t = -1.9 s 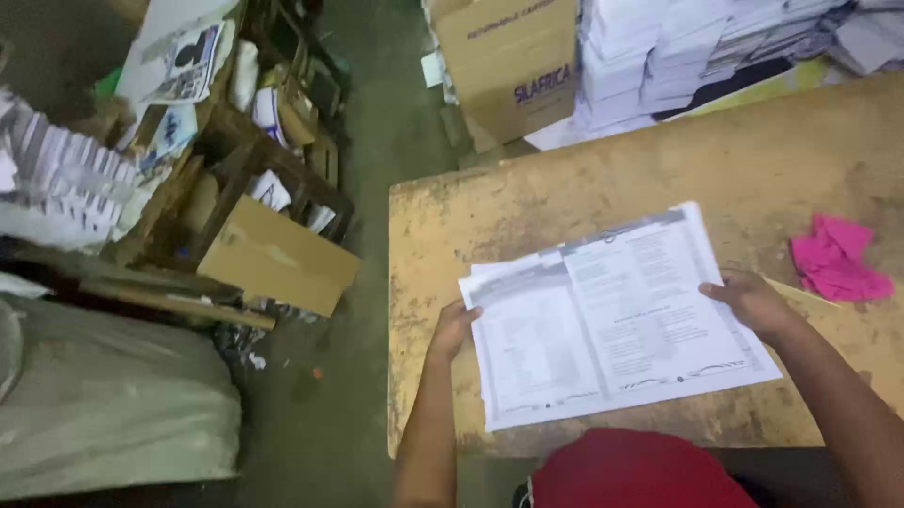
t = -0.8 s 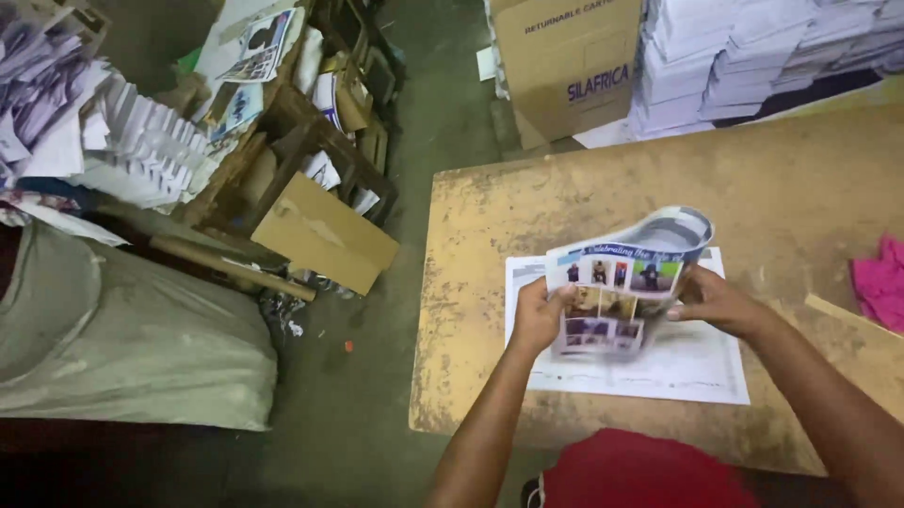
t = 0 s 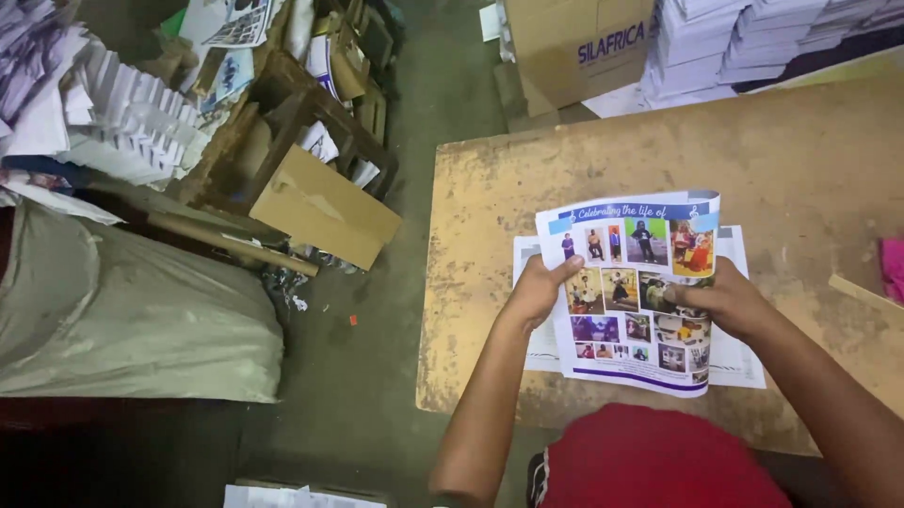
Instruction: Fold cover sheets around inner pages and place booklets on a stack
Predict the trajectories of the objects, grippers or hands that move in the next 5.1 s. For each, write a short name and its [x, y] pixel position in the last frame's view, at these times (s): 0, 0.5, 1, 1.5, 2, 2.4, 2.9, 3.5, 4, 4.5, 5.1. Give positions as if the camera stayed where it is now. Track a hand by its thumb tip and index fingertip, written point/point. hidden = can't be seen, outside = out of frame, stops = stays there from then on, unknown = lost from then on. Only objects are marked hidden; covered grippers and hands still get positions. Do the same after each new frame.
photo-cover booklet: [634, 292] [636, 312] [602, 309] [600, 305] [601, 305] [605, 300] [599, 307] [603, 302] [600, 308] [535, 207] [482, 194]
left hand: [580, 258]/[581, 247] [620, 305]/[619, 281] [575, 309]/[564, 307] [546, 299]/[543, 293] [545, 302]/[541, 294] [606, 294]/[557, 279] [607, 299]/[556, 283] [605, 296]/[553, 283] [601, 302]/[554, 286] [482, 327]/[487, 319] [538, 320]/[514, 304]
right hand: [664, 295]/[656, 267] [631, 335]/[642, 297] [615, 322]/[612, 278] [614, 317]/[611, 275] [615, 319]/[611, 277] [619, 326]/[620, 272] [642, 250]/[657, 210] [650, 367]/[659, 318] [648, 413]/[659, 326] [577, 240]/[574, 242] [737, 333]/[747, 328]

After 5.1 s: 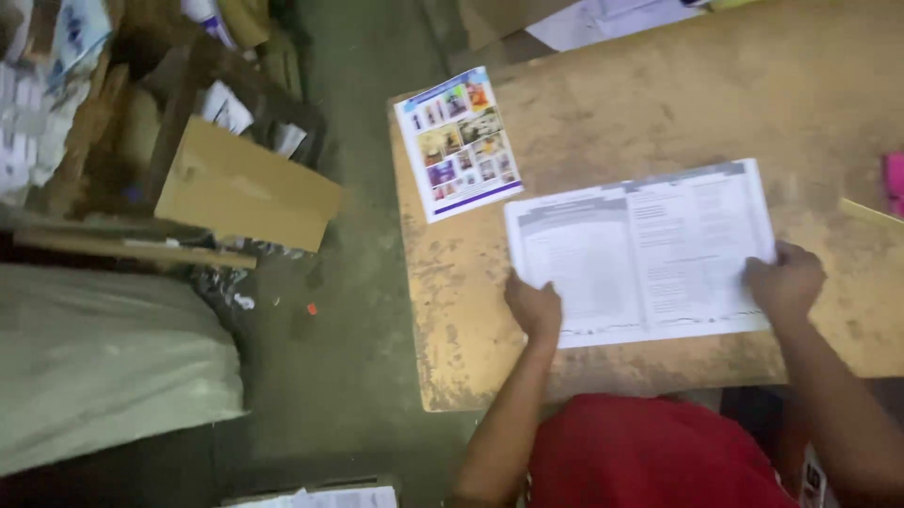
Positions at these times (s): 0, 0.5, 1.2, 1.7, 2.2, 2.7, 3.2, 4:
photo-cover booklet: [643, 255] [643, 255] [683, 232] [710, 218] [689, 235] [675, 254] [667, 266] [638, 271]
left hand: [547, 284]/[516, 270] [543, 282]/[508, 269] [552, 253]/[544, 233] [570, 256]/[554, 252] [696, 305]/[659, 284] [661, 273]/[660, 270] [642, 239]/[637, 235] [569, 274]/[564, 266]
right hand: [753, 264]/[759, 257] [750, 258]/[763, 244] [792, 192]/[767, 191] [780, 206]/[808, 189] [688, 343]/[683, 278] unknown

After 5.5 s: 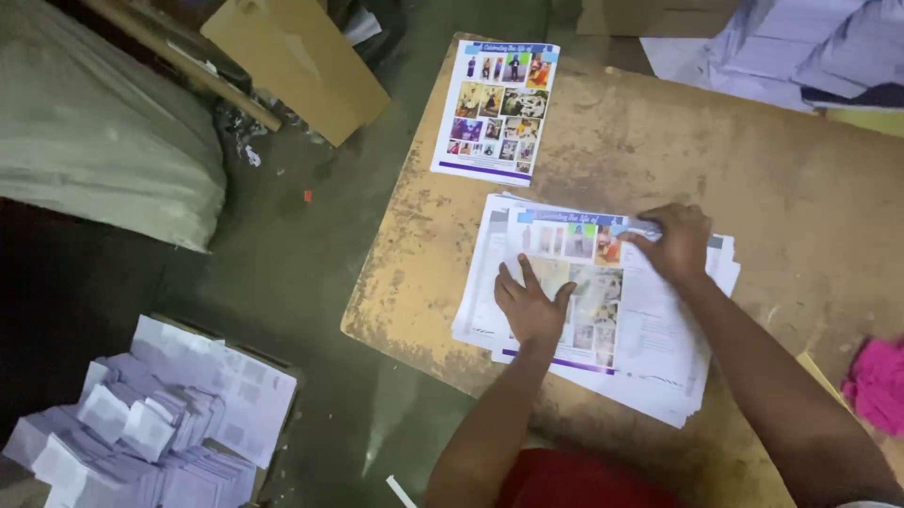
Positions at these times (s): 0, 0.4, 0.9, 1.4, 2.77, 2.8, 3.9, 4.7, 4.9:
photo-cover booklet: [562, 289] [567, 294] [571, 294] [571, 218] [499, 104] stops
photo-cover booklet: hidden hidden hidden hidden [594, 316] [593, 316] [601, 300] [639, 303] [643, 303]
left hand: [578, 287]/[523, 259] [577, 287]/[522, 261] [580, 289]/[525, 264] [461, 271]/[450, 258] [539, 207]/[532, 205] [533, 209]/[535, 205] [510, 261]/[474, 239] [509, 265]/[494, 260] [518, 300]/[512, 289]
right hand: [620, 247]/[640, 221] [632, 208]/[646, 214] [611, 420]/[625, 349] [604, 279]/[604, 285] [682, 416]/[699, 406] [684, 403]/[701, 395] [699, 317]/[718, 305] [749, 338]/[772, 343] [712, 362]/[730, 383]

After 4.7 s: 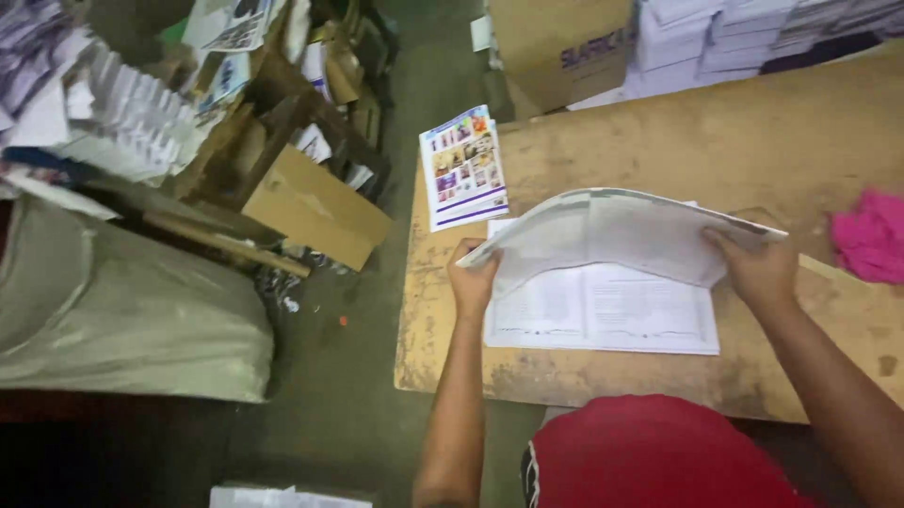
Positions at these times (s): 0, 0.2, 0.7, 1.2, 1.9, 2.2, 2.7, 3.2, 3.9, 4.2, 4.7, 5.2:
photo-cover booklet: [607, 237] [610, 235] [585, 263] [583, 270] [565, 286] [565, 285] [566, 284] [562, 281] [566, 284] stops
left hand: [499, 250]/[486, 249] [515, 270]/[507, 264] [557, 279]/[547, 270] [553, 274]/[551, 255] [520, 277]/[513, 272] [516, 283]/[511, 277] [513, 284]/[510, 276] [564, 272]/[525, 267] stops
right hand: [704, 230]/[723, 227] [690, 264]/[714, 274] [618, 290]/[617, 230] [594, 293]/[593, 260] [573, 289]/[567, 250] [575, 289]/[566, 252] [577, 290]/[568, 254] [588, 309]/[584, 256] [603, 243]/[614, 208] [601, 231]/[607, 208] [604, 220]/[615, 224] [601, 262]/[619, 223]

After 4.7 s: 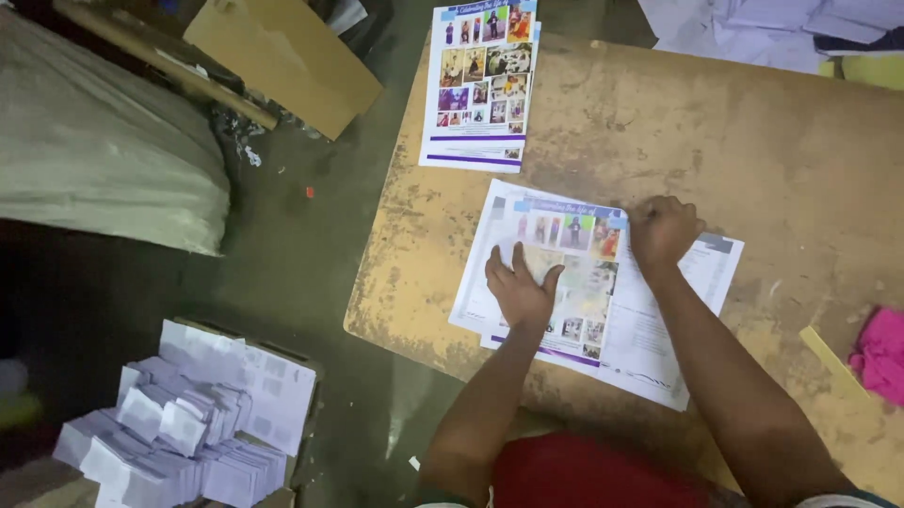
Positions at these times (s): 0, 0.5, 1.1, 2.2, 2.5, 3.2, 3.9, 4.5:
photo-cover booklet: [559, 285] [562, 283] [563, 274] [501, 44] [482, 75] stops
photo-cover booklet: hidden hidden hidden hidden hidden [589, 279] [651, 254] [648, 274]
left hand: [564, 269]/[517, 247] [567, 268]/[520, 245] [569, 261]/[520, 239] [485, 286]/[469, 258] [485, 289]/[472, 254] [494, 288]/[470, 253] [504, 223]/[507, 211] [611, 357]/[596, 310]
right hand: [631, 208]/[642, 220] [609, 268]/[648, 229] [602, 352]/[622, 309] [540, 110]/[545, 101] [684, 257]/[689, 265] [696, 322]/[716, 326] [791, 315]/[809, 299] [593, 355]/[615, 302]

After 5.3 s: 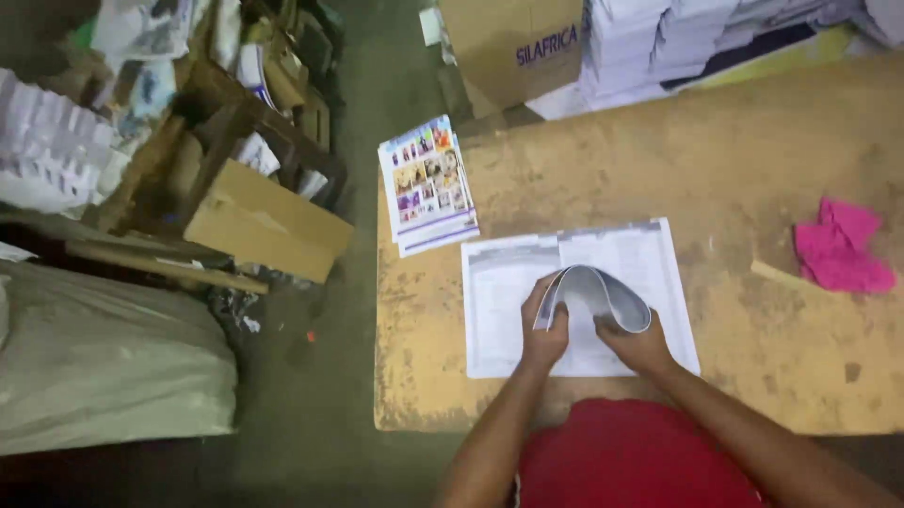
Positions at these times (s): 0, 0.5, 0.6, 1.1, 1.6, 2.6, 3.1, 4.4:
left hand: [559, 294]/[561, 269] [547, 290]/[541, 283] [538, 287]/[532, 279] [523, 288]/[518, 278] [523, 287]/[518, 277] [545, 281]/[522, 272] [582, 282]/[537, 273] [580, 279]/[532, 275]
right hand: [592, 319]/[602, 309] [594, 298]/[586, 257] [596, 302]/[588, 262] [594, 306]/[587, 266] [594, 303]/[589, 265] [596, 305]/[590, 266] [617, 322]/[631, 256] [638, 354]/[645, 306]

